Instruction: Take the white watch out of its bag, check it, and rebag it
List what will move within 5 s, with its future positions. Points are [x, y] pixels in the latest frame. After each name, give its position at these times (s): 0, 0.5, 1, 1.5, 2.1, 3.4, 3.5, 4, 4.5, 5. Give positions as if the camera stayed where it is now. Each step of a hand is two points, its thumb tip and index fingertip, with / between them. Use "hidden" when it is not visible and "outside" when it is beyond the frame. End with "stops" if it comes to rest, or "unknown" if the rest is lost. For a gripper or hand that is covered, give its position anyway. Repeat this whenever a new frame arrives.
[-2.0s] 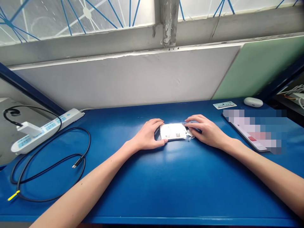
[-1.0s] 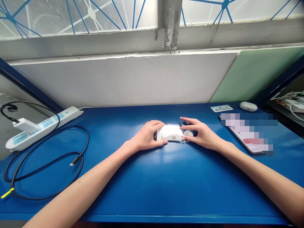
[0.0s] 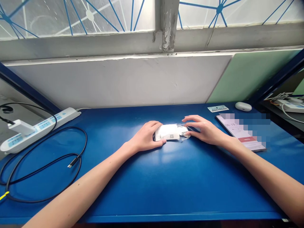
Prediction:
white wristwatch: [184, 129] [185, 131] [185, 131] [185, 130] [186, 122] [173, 113] [172, 116] [171, 120] [171, 121] [173, 118]
clear plastic bag with white label and round tag: [169, 132] [169, 133] [169, 133] [169, 134] [168, 133] [159, 127] stops
left hand: [165, 142]/[165, 128] [166, 143]/[166, 127] [166, 142]/[166, 126] [166, 143]/[165, 127] [163, 140]/[164, 125] [184, 122]/[189, 129] [183, 123]/[189, 128] [175, 125]/[186, 130] [177, 126]/[187, 134] [178, 126]/[185, 135]
right hand: [187, 133]/[183, 129] [184, 138]/[180, 129] [185, 135]/[179, 130] [183, 136]/[179, 129] [188, 125]/[187, 117] [171, 97]/[166, 109] [169, 102]/[162, 109] [169, 102]/[160, 107] [163, 109]/[157, 112] [171, 102]/[160, 109]

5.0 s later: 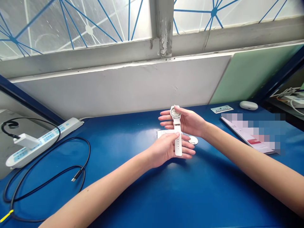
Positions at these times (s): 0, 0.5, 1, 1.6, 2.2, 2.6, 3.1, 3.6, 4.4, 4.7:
white wristwatch: [177, 123] [177, 125] [176, 125] [175, 123] [174, 124] [175, 123] [176, 124] [177, 125] [177, 125] [182, 113]
left hand: [182, 131]/[191, 141] [180, 133]/[190, 140] [179, 134]/[191, 140] [179, 130]/[189, 138] [177, 132]/[189, 141] [178, 132]/[189, 140] [184, 132]/[192, 140] [188, 135]/[193, 141] [186, 134]/[194, 142] [190, 132]/[190, 129]
right hand: [173, 106]/[162, 114] [174, 105]/[161, 115] [174, 106]/[160, 115] [169, 114]/[161, 114] [174, 106]/[160, 115] [172, 111]/[162, 115] [170, 110]/[167, 114] [171, 111]/[162, 115] [174, 107]/[164, 109] [184, 101]/[175, 98]

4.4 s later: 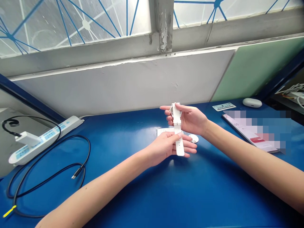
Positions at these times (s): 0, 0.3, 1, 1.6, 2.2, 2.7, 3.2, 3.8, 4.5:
white wristwatch: [177, 123] [182, 110] [173, 121] [175, 125] [177, 126] [177, 124] [173, 113] [182, 134] [193, 129]
clear plastic bag with white label and round tag: [163, 131] [163, 131] [163, 131] [163, 131] [163, 131] [163, 131] [163, 131] [163, 131] [175, 134]
left hand: [186, 132]/[194, 141] [190, 130]/[190, 127] [179, 122]/[185, 133] [186, 128]/[190, 137] [187, 131]/[193, 142] [183, 130]/[189, 140] [176, 121]/[178, 126] [180, 138]/[184, 132] [178, 142]/[174, 128]
right hand: [174, 104]/[163, 107] [184, 98]/[175, 95] [169, 110]/[166, 114] [169, 106]/[162, 115] [177, 97]/[159, 112] [178, 95]/[160, 111] [180, 105]/[172, 106] [191, 140]/[182, 133] [201, 132]/[195, 128]

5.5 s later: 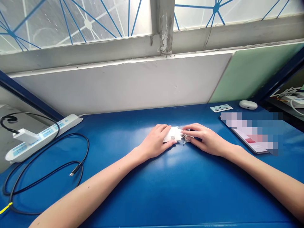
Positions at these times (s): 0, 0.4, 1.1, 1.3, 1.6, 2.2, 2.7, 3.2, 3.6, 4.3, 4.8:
right hand: [189, 138]/[181, 135] [189, 141]/[182, 136] [186, 150]/[179, 138] [190, 138]/[184, 130] [188, 140]/[181, 133] [186, 142]/[178, 135] [185, 141]/[177, 135] [183, 144]/[176, 134] [182, 147]/[176, 133] [188, 139]/[179, 136] [190, 135]/[180, 129]

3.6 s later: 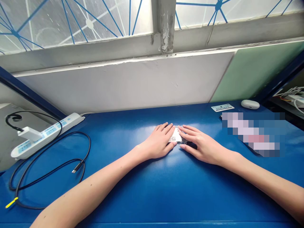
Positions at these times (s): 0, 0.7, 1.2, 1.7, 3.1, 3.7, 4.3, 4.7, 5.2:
clear plastic bag with white label and round tag: [176, 136] [176, 135] [176, 136] [179, 139] [184, 140] [183, 140] [182, 138] stops
left hand: [176, 144]/[176, 128] [176, 144]/[176, 129] [177, 145]/[178, 125] [177, 148]/[180, 124] [180, 155]/[178, 129] [180, 155]/[177, 134] [179, 151]/[175, 127] [175, 138]/[172, 132] [167, 130]/[169, 134]
right hand: [182, 146]/[176, 133] [188, 138]/[179, 135] [190, 134]/[180, 128] [192, 135]/[186, 135] [188, 142]/[181, 127] [190, 149]/[182, 124] [188, 147]/[184, 122] stops

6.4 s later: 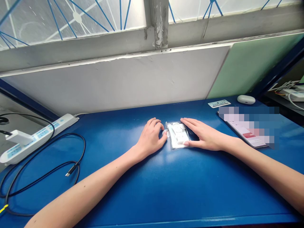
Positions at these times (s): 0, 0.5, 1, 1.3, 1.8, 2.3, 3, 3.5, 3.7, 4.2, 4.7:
left hand: [165, 133]/[164, 132] [176, 149]/[171, 122] [175, 149]/[170, 123] [174, 153]/[171, 123] [174, 152]/[172, 123] [175, 152]/[171, 124] [175, 152]/[172, 124] [175, 152]/[173, 124] [175, 153]/[171, 124] [173, 150]/[169, 122] [164, 132]/[166, 126]
right hand: [185, 144]/[179, 119] [185, 145]/[179, 120] [187, 148]/[180, 120] [186, 148]/[180, 120] [186, 148]/[180, 120] [186, 148]/[181, 120] [186, 148]/[180, 120] [186, 148]/[180, 120] [186, 148]/[180, 119] [185, 136]/[180, 121] [187, 131]/[181, 122]

